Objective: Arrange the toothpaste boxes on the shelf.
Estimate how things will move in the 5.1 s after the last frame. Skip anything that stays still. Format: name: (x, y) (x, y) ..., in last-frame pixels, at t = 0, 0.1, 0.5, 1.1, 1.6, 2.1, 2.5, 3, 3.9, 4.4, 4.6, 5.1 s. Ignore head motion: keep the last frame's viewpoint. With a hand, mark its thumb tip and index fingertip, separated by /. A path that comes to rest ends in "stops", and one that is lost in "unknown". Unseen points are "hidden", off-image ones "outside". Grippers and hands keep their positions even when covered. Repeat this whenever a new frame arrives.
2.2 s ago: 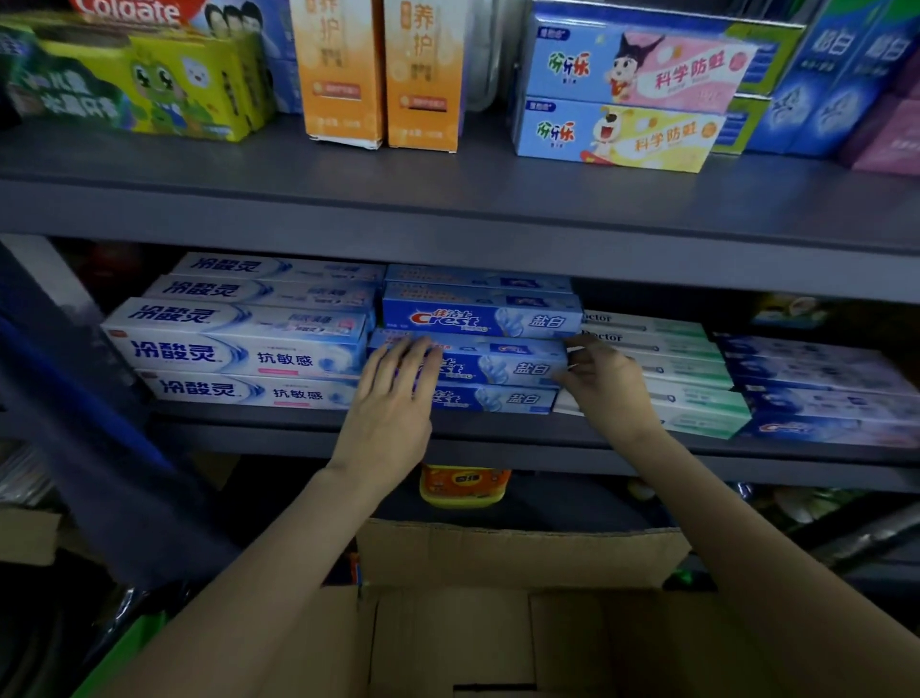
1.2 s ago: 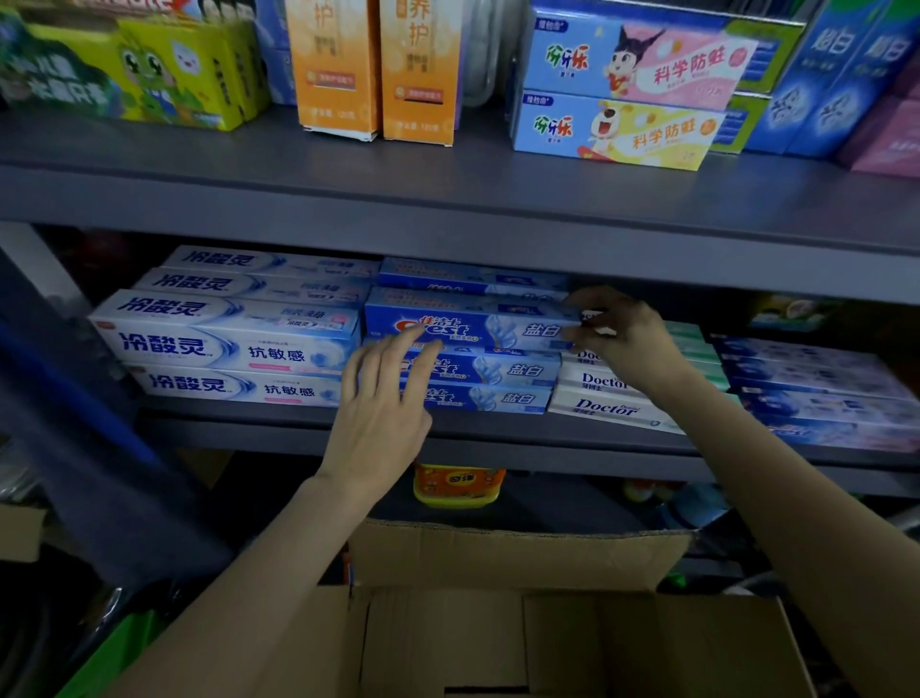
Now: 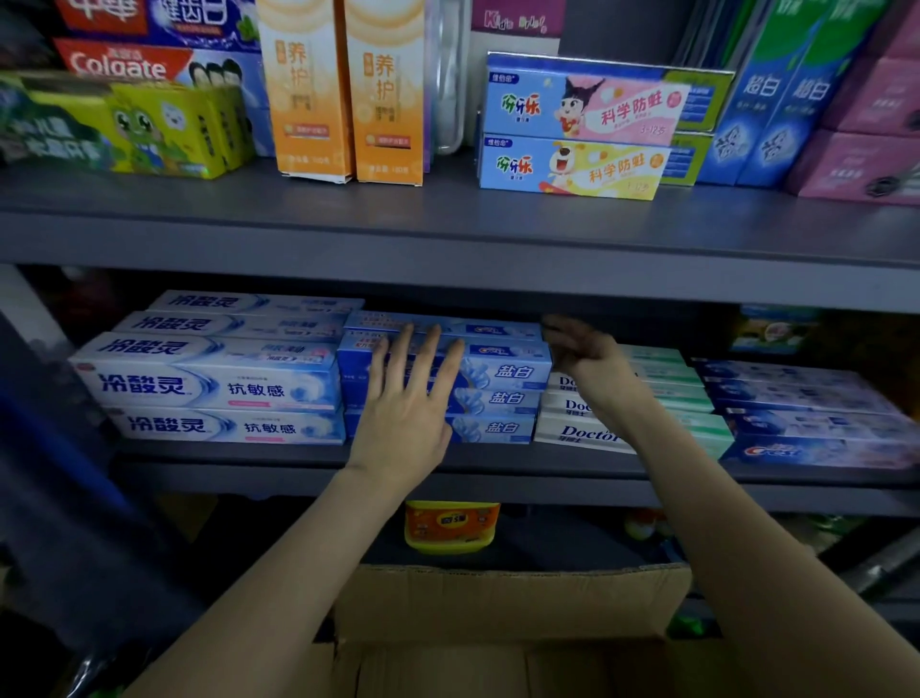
white and blue Lengsuanling toothpaste boxes: (218, 368) (218, 368) (218, 368) (218, 368) (218, 368) (218, 368) (218, 368) (218, 368) (228, 367) (237, 366) stops
left hand: (430, 435)/(447, 346) (431, 428)/(442, 337) (406, 377)/(411, 296) (423, 391)/(429, 313) (409, 421)/(424, 335) (396, 493)/(409, 432) (395, 500)/(397, 433) (391, 498)/(394, 432) (162, 496)/(151, 444) (158, 463)/(160, 424) (159, 457)/(163, 416) (167, 492)/(167, 438)
right hand: (559, 357)/(543, 323) (562, 335)/(557, 311) (521, 373)/(521, 313) (537, 387)/(561, 341) (514, 404)/(543, 321) (523, 403)/(535, 367) (527, 401)/(529, 380) (530, 401)/(532, 383) (286, 419)/(300, 432) (306, 398)/(314, 415) (307, 397)/(317, 415) (308, 416)/(316, 426)

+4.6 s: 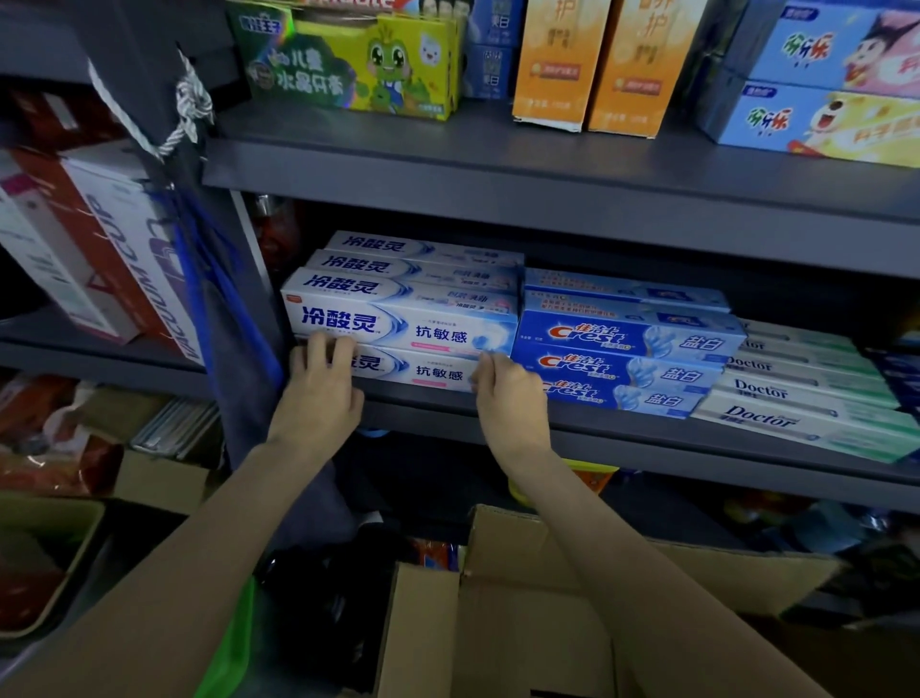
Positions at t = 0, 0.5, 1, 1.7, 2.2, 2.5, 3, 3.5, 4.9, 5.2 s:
white and green Doctor toothpaste boxes: (805, 389) (805, 389) (805, 389) (783, 380) stops
purple and blue Crest toothpaste boxes: (903, 377) (903, 377) (903, 377) (903, 377) (903, 377) (903, 377) (903, 377) (903, 377) outside outside
left hand: (342, 391)/(343, 353) (344, 422)/(340, 374) (541, 471)/(566, 426) (702, 489)/(719, 430) (706, 463)/(725, 397) (716, 443)/(720, 395) (739, 426)/(719, 395) (763, 423)/(736, 392) (901, 465)/(885, 363) (896, 440)/(873, 363)
right hand: (483, 349)/(480, 367) (481, 368)/(479, 378) (672, 435)/(664, 447) (721, 411)/(726, 337) (728, 410)/(727, 339) (766, 347)/(749, 314) (739, 352)/(733, 320) (798, 372)/(812, 346) outside/(904, 339) outside/(879, 345)

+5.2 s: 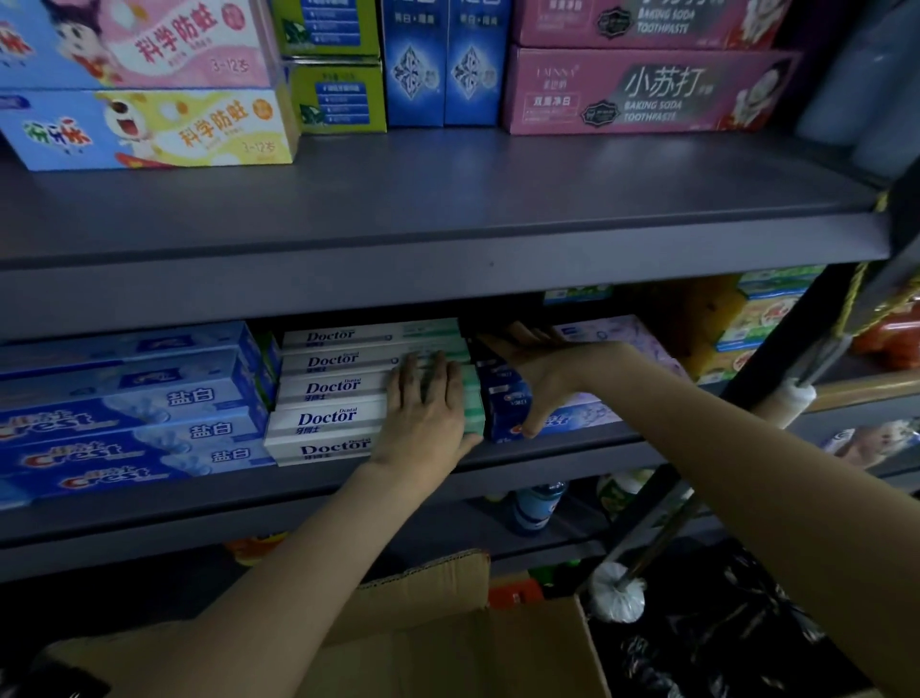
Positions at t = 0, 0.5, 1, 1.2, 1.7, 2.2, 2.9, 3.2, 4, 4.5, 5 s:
white and green Doctor toothpaste boxes: (374, 391) (375, 395) (376, 393) (371, 394) (330, 406) stops
green children's toothpaste boxes: outside outside outside outside outside outside outside outside outside outside (136, 159)
left hand: (482, 423)/(455, 348) (472, 437)/(435, 353) (381, 479)/(400, 396) (390, 461)/(397, 389) (259, 553)/(278, 465) outside outside outside outside outside outside
right hand: (521, 431)/(476, 323) (484, 439)/(473, 323) (503, 424)/(485, 346) (473, 448)/(447, 369) (395, 559)/(362, 482) outside outside outside outside outside (37, 187)/(39, 14)

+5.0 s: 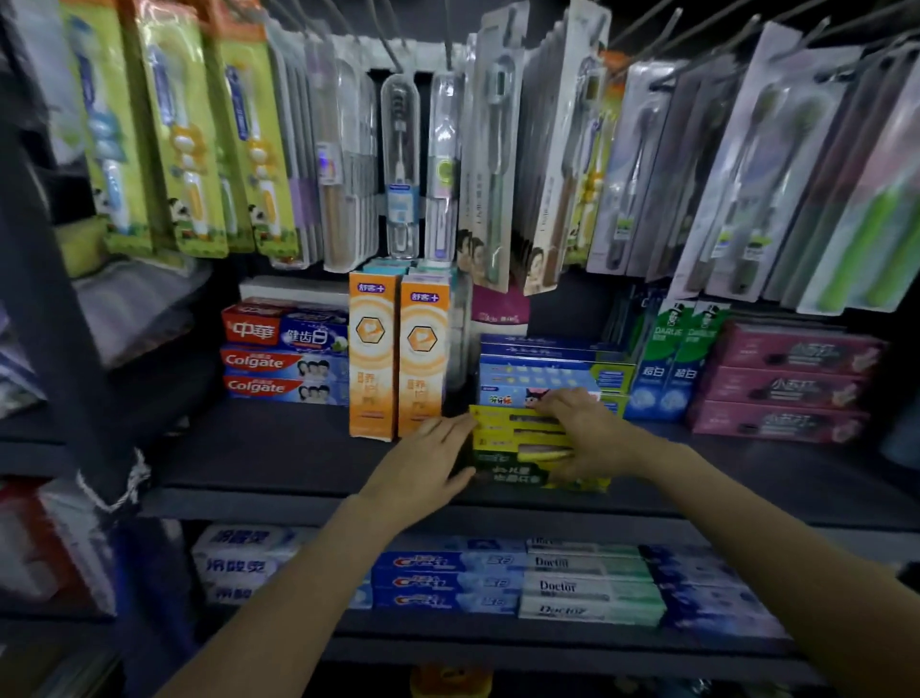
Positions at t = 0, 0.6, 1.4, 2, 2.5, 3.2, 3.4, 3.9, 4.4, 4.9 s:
red and blue Zhonghua toothpaste boxes: (285, 327) (290, 322) (279, 410) (302, 445) (310, 446) (275, 425) stops
red Colgate toothpaste boxes: (285, 363) (285, 363) (285, 363) (291, 352) (276, 352) (562, 554) (685, 659) (641, 589) (583, 568) (578, 575)
left hand: (477, 459)/(482, 404) (223, 453)/(225, 396) (197, 429)/(206, 364) (244, 455)/(248, 410) (241, 450)/(242, 414) (442, 548)/(451, 492) (623, 671)/(608, 589) (606, 603)/(588, 537) (502, 610)/(532, 569) (506, 605)/(519, 580)
right hand: (540, 478)/(529, 400) (265, 343)/(273, 299) (230, 431)/(253, 363) (276, 394)/(290, 342) (264, 385)/(283, 334) (551, 624)/(531, 498) outside/(659, 590) (656, 626)/(630, 545) (591, 599)/(566, 527) (585, 601)/(562, 595)

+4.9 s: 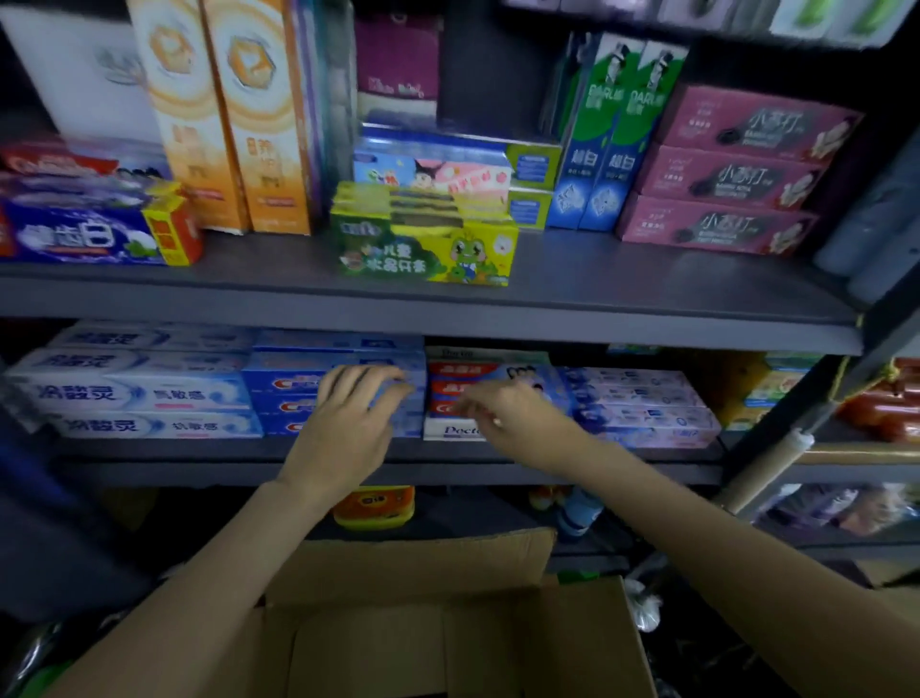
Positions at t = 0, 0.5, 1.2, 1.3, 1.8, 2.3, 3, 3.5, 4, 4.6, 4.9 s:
red and blue Zhonghua toothpaste boxes: (93, 220) (110, 238) (186, 248) (187, 246) (127, 220) stops
red Colgate toothpaste boxes: (83, 158) (83, 158) (91, 152) (76, 130) outside (585, 394) (500, 366) (502, 369) (505, 370) (510, 371) (512, 372)
left hand: (380, 408)/(401, 386) outside outside/(66, 158) outside/(68, 160) outside/(9, 104) (419, 449)/(436, 399) (412, 396)/(433, 348) (430, 478)/(431, 420) (423, 457)/(435, 406) (457, 392)/(476, 337) (423, 392)/(472, 333)
right hand: (475, 406)/(455, 403) (6, 165)/outside (96, 189)/(125, 149) (77, 165)/(110, 114) outside (618, 459)/(581, 362) (501, 389)/(502, 332) (554, 416)/(557, 372) (550, 407)/(553, 376) (555, 398)/(548, 346) (551, 404)/(557, 347)

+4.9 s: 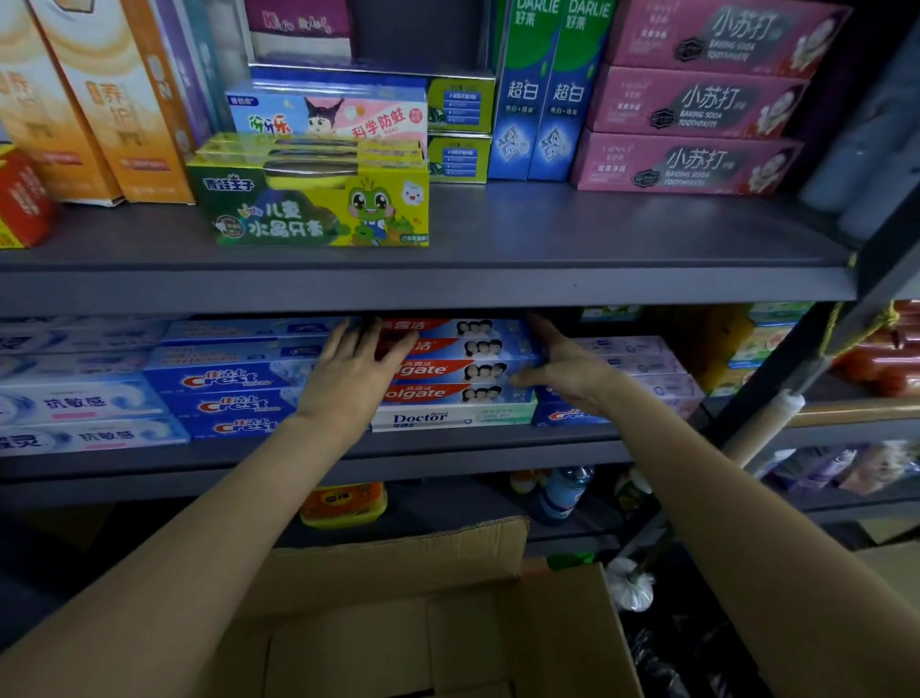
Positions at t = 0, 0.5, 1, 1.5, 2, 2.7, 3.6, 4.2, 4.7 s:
red and blue Zhonghua toothpaste boxes: (22, 197) (22, 197) (22, 197) (35, 233) outside outside (4, 125) outside outside
left hand: (367, 381)/(416, 311) (348, 455)/(387, 393) outside/(2, 292) outside outside outside outside outside outside
right hand: (512, 384)/(518, 320) (530, 423)/(522, 406) (166, 347)/(122, 352) outside outside outside outside outside outside

